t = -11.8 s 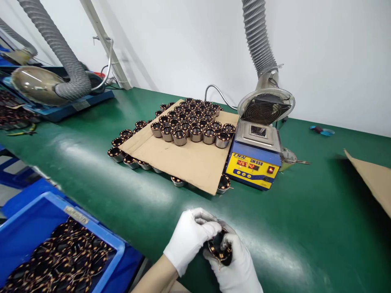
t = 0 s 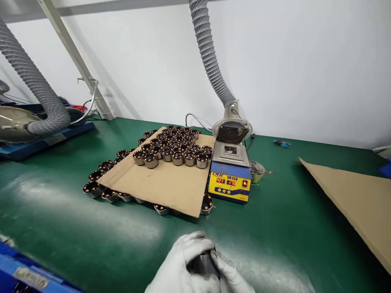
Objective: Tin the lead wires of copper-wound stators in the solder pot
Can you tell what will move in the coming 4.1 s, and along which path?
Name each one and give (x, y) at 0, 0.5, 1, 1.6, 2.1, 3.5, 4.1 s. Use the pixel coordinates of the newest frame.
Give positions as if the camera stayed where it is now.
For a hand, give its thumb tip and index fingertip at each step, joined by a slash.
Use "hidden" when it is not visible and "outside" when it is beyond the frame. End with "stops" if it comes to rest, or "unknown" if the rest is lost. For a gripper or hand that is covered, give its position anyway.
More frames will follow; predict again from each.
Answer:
left hand: (211, 277)/(213, 247) (207, 245)/(206, 235) outside/(205, 241) (196, 246)/(194, 243) (181, 228)/(184, 226) (194, 247)/(191, 248) (191, 224)/(191, 222)
right hand: (215, 257)/(205, 246) (209, 260)/(199, 246) (216, 247)/(196, 250) (203, 269)/(196, 251) (194, 273)/(201, 267) (194, 270)/(201, 270) (193, 276)/(200, 268)

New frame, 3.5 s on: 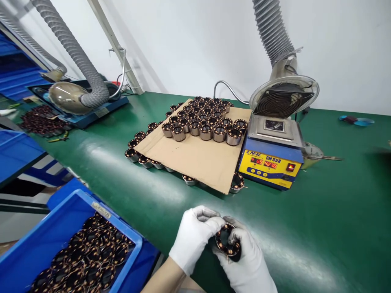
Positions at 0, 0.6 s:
left hand: (222, 219)/(219, 219) (221, 198)/(219, 196)

